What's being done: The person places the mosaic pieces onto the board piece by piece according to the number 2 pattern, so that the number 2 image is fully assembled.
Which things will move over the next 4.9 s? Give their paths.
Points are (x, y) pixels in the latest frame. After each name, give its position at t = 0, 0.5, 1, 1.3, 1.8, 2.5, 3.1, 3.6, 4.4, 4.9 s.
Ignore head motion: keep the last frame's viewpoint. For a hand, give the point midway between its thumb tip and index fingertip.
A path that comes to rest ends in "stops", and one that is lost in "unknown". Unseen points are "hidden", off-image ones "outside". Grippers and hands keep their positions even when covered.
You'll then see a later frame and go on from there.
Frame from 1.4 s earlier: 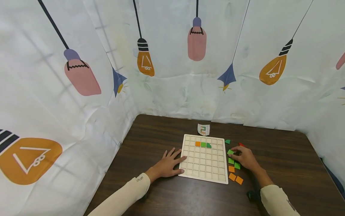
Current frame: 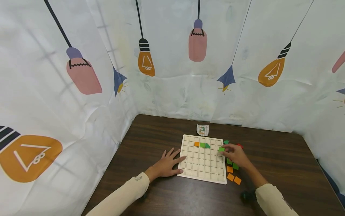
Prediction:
light green square tile: (222, 149) (215, 150) (212, 151) (211, 151) (210, 152) stops
right hand: (217, 152) (211, 152) (208, 154) (207, 154) (206, 153) (204, 153) (203, 152) (203, 153) (203, 153) (209, 150)

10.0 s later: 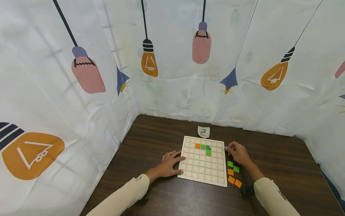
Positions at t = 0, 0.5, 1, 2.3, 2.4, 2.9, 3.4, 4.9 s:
dark green quarter-circle tile: (227, 148) (226, 147) (224, 146) (216, 153) (215, 154) (212, 157) (210, 158) (208, 158)
right hand: (223, 150) (221, 149) (220, 149) (212, 155) (211, 156) (208, 158) (205, 160) (203, 160)

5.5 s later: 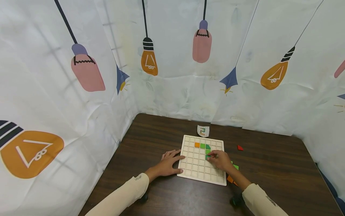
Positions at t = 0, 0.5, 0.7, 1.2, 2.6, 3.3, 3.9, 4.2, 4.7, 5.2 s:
light green square tile: (236, 167) (236, 167) (236, 167) (236, 167) (236, 167) (236, 167) (236, 167) (237, 166) (232, 162) (223, 160)
right hand: (203, 159) (203, 159) (203, 159) (214, 155) (231, 170) (232, 170) (230, 169) (230, 165) (225, 163) (219, 162)

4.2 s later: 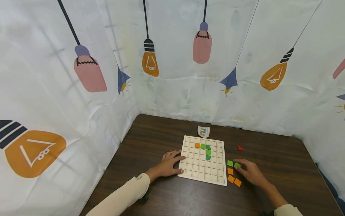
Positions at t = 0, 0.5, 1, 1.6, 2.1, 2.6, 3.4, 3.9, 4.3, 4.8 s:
light green square tile: (237, 166) (232, 162) (223, 160) (215, 159) (210, 158) (207, 158) (203, 157) stops
right hand: (230, 165) (225, 164) (219, 163) (211, 161) (206, 160) (203, 160) (198, 160) stops

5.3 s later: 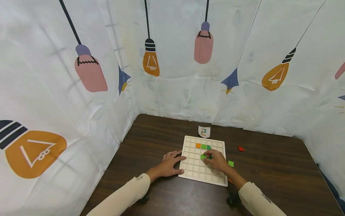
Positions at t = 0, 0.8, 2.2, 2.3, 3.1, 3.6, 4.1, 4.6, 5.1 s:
red quarter-circle tile: (241, 149) (241, 149) (241, 148) (241, 149) (241, 149) (241, 149) (237, 150) (228, 150) (220, 151)
right hand: (198, 159) (201, 157) (238, 150) (238, 150) (237, 150) (235, 151) (231, 152) (223, 152) (215, 153)

